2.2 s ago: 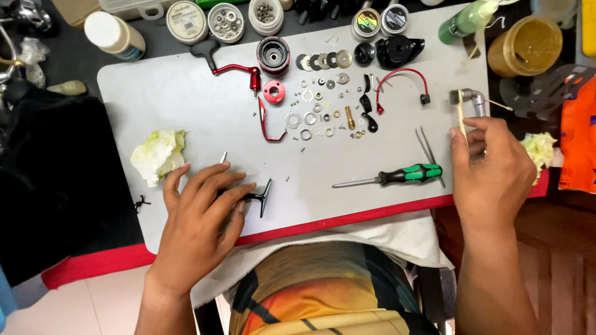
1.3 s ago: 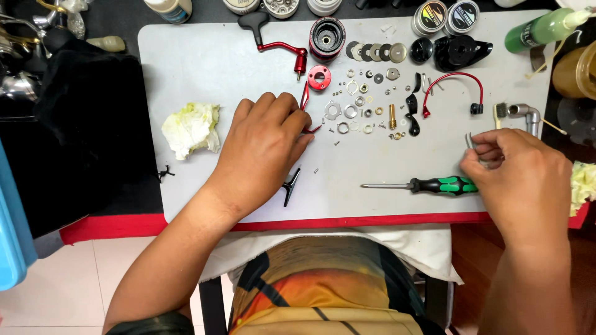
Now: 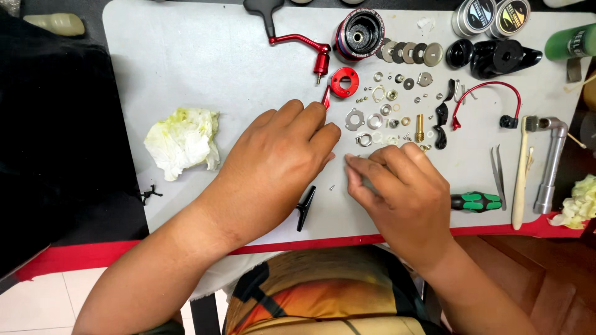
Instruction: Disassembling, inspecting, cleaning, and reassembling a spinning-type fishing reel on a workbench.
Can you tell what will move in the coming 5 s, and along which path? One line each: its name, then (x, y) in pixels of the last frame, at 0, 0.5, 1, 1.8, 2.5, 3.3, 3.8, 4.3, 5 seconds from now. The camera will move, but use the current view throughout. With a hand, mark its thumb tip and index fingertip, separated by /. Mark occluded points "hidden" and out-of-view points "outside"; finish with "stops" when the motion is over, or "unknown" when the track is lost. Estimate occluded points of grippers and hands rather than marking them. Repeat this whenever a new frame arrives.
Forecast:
small silver screw: hidden hidden hidden hidden hidden (352, 140) (359, 163) (353, 161) (354, 159)
left hand: (325, 151)/(321, 149) (319, 156)/(324, 159) (337, 158)/(323, 154) (335, 178)/(322, 183) (327, 163)/(325, 173) (335, 173)/(326, 168) (334, 183)/(326, 182) (325, 187)/(331, 193) (313, 174)/(321, 181)
right hand: (349, 159)/(351, 157) (358, 154)/(365, 156) (353, 163)/(354, 156) (356, 164)/(360, 156) (365, 135)/(362, 132) (360, 135)/(364, 141) (371, 163)/(369, 156) (366, 165)/(360, 162) (361, 161)/(365, 159)

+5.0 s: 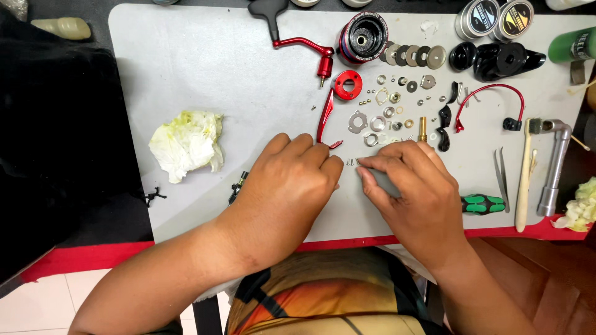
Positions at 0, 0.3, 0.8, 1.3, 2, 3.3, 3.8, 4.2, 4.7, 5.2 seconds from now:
small silver screw: (337, 188) hidden hidden hidden (339, 176) (350, 161) hidden hidden hidden hidden
left hand: (315, 177)/(323, 183) (316, 179)/(324, 186) (321, 174)/(332, 180) (321, 174)/(334, 174) (326, 117)/(318, 121) (340, 175)/(330, 173) (339, 148)/(316, 149) (339, 147)/(317, 151) (339, 147)/(316, 148) (341, 168)/(323, 177)
right hand: (362, 164)/(366, 162) (360, 162)/(364, 164) (361, 161)/(365, 161) (363, 184)/(368, 181) (348, 179)/(342, 178) (371, 178)/(374, 170) (363, 168)/(357, 162) (358, 169)/(350, 161) (365, 161)/(355, 154) (370, 167)/(371, 162)

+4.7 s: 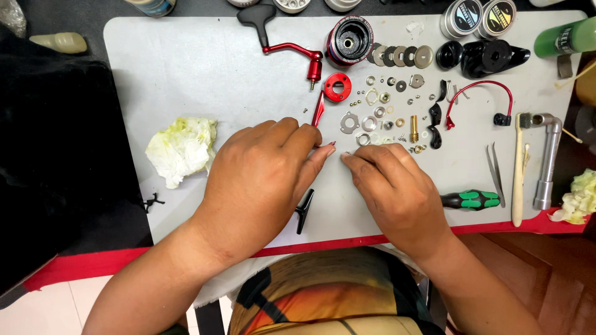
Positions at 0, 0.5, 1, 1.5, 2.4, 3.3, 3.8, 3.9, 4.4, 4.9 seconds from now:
black reel body with shaft: (287, 207) (287, 207) (287, 207) (280, 215) (267, 228) (288, 227) (286, 222) (285, 223) (284, 234) (326, 218)
left hand: (330, 149)/(309, 151) (334, 170)/(316, 179) (321, 182)/(339, 169) (340, 171)/(327, 170) (283, 224)/(257, 194) (300, 221)/(284, 191) (296, 214)/(279, 189) (295, 215)/(278, 189) (293, 232)/(276, 191) (337, 212)/(323, 180)
right hand: (358, 162)/(348, 156) (363, 168)/(364, 163) (359, 159)/(360, 156) (390, 168)/(392, 164) (463, 224)/(467, 209) (477, 208)/(476, 189) (428, 188)/(420, 164) (434, 192)/(425, 170) (447, 219)/(447, 197) (425, 203)/(416, 185)

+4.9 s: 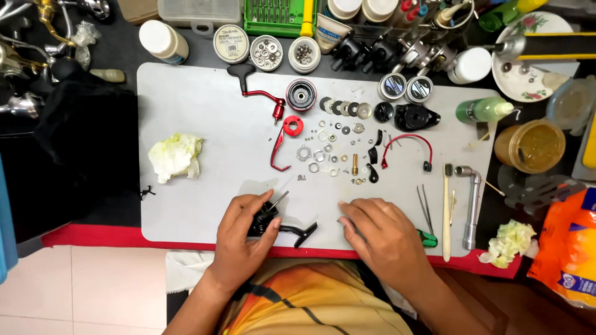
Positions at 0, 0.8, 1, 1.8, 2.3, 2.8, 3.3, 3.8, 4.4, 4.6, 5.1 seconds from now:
right hand: (343, 221)/(340, 207) (352, 197)/(347, 173) (360, 182)/(359, 171) (348, 187)/(346, 172) (348, 189)/(340, 166) (352, 190)/(344, 168) (354, 188)/(346, 171) (352, 188)/(341, 170) (355, 186)/(343, 168) stops

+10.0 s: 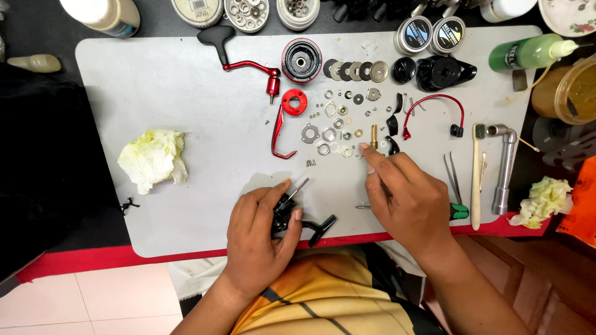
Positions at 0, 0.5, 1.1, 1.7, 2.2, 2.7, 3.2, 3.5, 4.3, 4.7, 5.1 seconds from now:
right hand: (379, 165)/(364, 146) (378, 166)/(364, 147) (374, 168)/(360, 148) (375, 175)/(358, 157) (375, 171)/(359, 153) (379, 177)/(362, 159) (380, 178)/(362, 162) (374, 177)/(357, 160) (382, 177)/(367, 162) (379, 174)/(362, 154) (381, 173)/(366, 153)

